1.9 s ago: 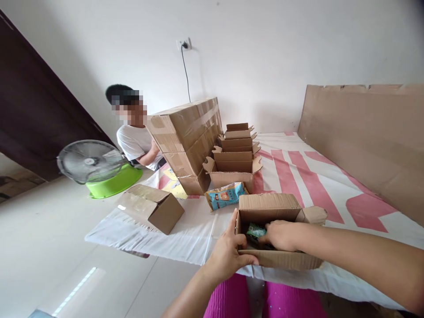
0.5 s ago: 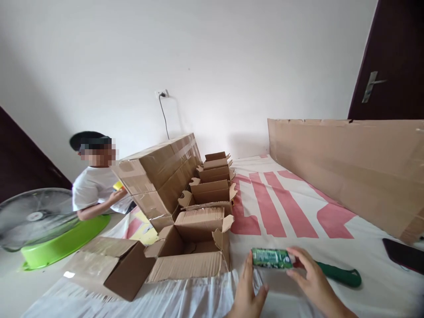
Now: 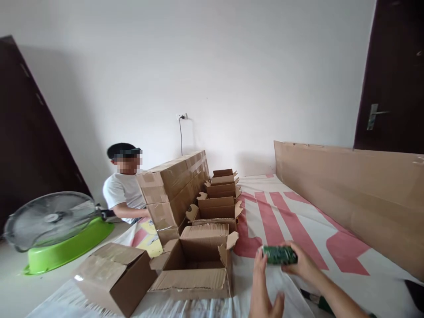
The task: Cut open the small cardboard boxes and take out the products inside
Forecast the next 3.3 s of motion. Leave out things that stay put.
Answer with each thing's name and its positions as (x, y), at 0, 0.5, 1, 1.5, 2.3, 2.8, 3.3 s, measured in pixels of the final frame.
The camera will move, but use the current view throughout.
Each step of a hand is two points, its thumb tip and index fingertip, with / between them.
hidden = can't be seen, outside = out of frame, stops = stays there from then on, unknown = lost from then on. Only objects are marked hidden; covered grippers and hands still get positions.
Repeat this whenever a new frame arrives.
small cardboard box: (197, 262) (200, 258) (208, 242) (213, 230) (215, 214) stops
green drink carton: (280, 256) (269, 288) (269, 288) (269, 289) (269, 288) (268, 288) (241, 267)
left hand: (278, 285)/(264, 254) (209, 287)/(199, 290) (216, 265)/(207, 265) (222, 246)/(213, 246) (221, 225)/(216, 224) (244, 251)/(241, 240) (236, 276)/(237, 258)
right hand: (280, 265)/(280, 246) (274, 298)/(272, 275) (273, 296)/(273, 275) (273, 297)/(273, 274) (275, 298)/(272, 274) (273, 296)/(273, 272) (277, 286)/(277, 271)

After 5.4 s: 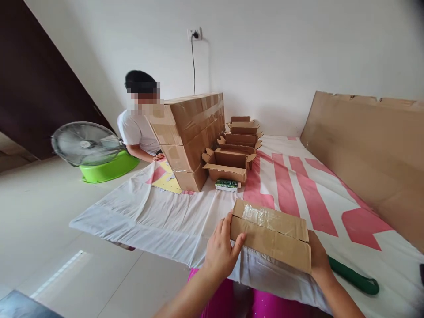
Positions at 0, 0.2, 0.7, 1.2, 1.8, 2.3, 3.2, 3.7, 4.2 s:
small taped cardboard box: (270, 237) (274, 239) (283, 238) (279, 239) (280, 234) (277, 236) (280, 234) (293, 251) (276, 247)
green utility knife: (351, 276) (343, 270) (334, 231) (276, 216) (354, 236) (299, 224) hidden hidden hidden
small blue and white sticker: (108, 195) (108, 195) (108, 195) (108, 195) (108, 195) (108, 195) (108, 195) (108, 195) (239, 235)
left hand: (240, 233)/(232, 212) (243, 239)/(238, 219) (258, 250)/(252, 227) (259, 245)/(253, 223) (259, 242)/(252, 222) (259, 241)/(252, 222) (251, 237)/(252, 227) (249, 270)/(254, 265) (235, 243)/(236, 234)
right hand: (300, 242)/(298, 236) (315, 255)/(313, 248) (341, 234)/(334, 224) (274, 216)/(254, 209) (334, 233)/(298, 225) (299, 221)/(273, 213) unknown

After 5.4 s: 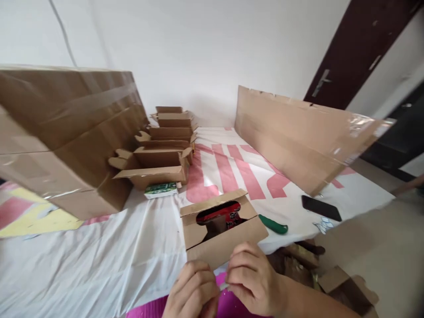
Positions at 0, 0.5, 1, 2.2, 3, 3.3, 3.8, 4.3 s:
small taped cardboard box: (222, 228) (222, 227) (221, 227) (220, 224) (220, 223) (215, 224) (180, 222) (161, 197)
red snack packet: (220, 218) (220, 218) (220, 218) (220, 218) (214, 226) (251, 167) (257, 215) (249, 229)
small blue and white sticker: (223, 285) (337, 216) (331, 225) hidden hidden hidden hidden hidden
right hand: (231, 293)/(226, 284) (338, 212)/(338, 214) (339, 218)/(342, 220) (248, 201)/(237, 188) (228, 221)/(232, 219) (268, 184)/(270, 180) (272, 214)/(271, 214) (260, 225)/(259, 223)

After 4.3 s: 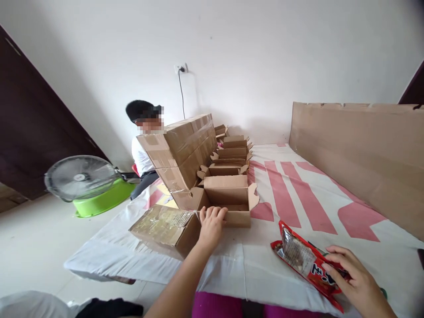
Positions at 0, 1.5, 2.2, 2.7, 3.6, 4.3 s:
small taped cardboard box: (225, 203) (221, 201) (221, 201) (221, 201) (221, 182) (220, 174)
red snack packet: (309, 263) (296, 174) (258, 247) (229, 238) (224, 207) (222, 195)
left hand: (220, 220)/(227, 211) (282, 175)/(268, 159) (241, 252)/(230, 236) (232, 255)/(225, 241) (228, 214)/(222, 201) (226, 201)/(220, 191)
right hand: (326, 264)/(324, 260) (312, 184)/(313, 174) (273, 270)/(263, 255) (243, 244)/(240, 236) (251, 241)/(245, 233) (250, 241)/(245, 237)

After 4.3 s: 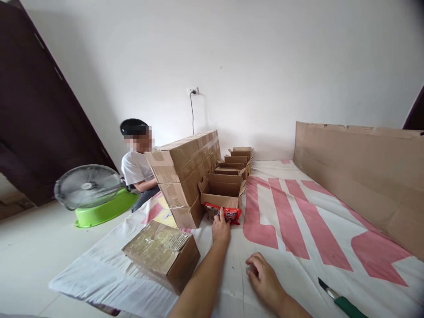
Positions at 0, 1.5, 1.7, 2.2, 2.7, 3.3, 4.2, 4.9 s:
green utility knife: (342, 300) (342, 300) (341, 299) (342, 282) (278, 273) (317, 280) hidden hidden
red snack packet: (223, 214) (218, 231) stops
small cardboard box covered in shiny tape: (161, 254) (257, 281) (283, 292) (284, 288) (278, 293) (278, 288) (280, 281) (271, 285)
left hand: (227, 221)/(221, 209) (220, 283)/(214, 259) (241, 306)/(238, 276) (255, 316)/(250, 286) (256, 314)/(249, 284) (257, 313)/(250, 284) (258, 303)/(253, 279) (246, 282)/(241, 261)
right hand: (251, 272)/(246, 266) (283, 251)/(279, 255) (321, 276)/(321, 272) (349, 289)/(343, 273) (283, 272)/(266, 256) (303, 281)/(278, 271) unknown

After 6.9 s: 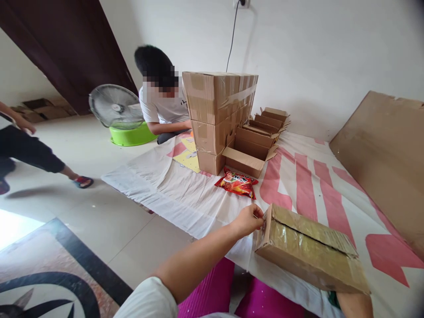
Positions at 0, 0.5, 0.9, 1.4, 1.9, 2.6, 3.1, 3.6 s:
small cardboard box covered in shiny tape: (310, 250) (312, 249) (309, 271) (327, 268) (335, 276) (286, 257) (278, 253) (292, 262)
small blue and white sticker: hidden hidden (298, 279) (330, 267) (339, 278) outside outside outside
left hand: (264, 224)/(262, 217) (269, 245)/(268, 212) (299, 311)/(276, 230) (338, 293)/(310, 223) (354, 309)/(326, 231) (266, 253)/(264, 206) (250, 238)/(250, 215) (253, 240)/(253, 222)
right hand: (333, 268)/(338, 261) (349, 271)/(357, 253) unknown

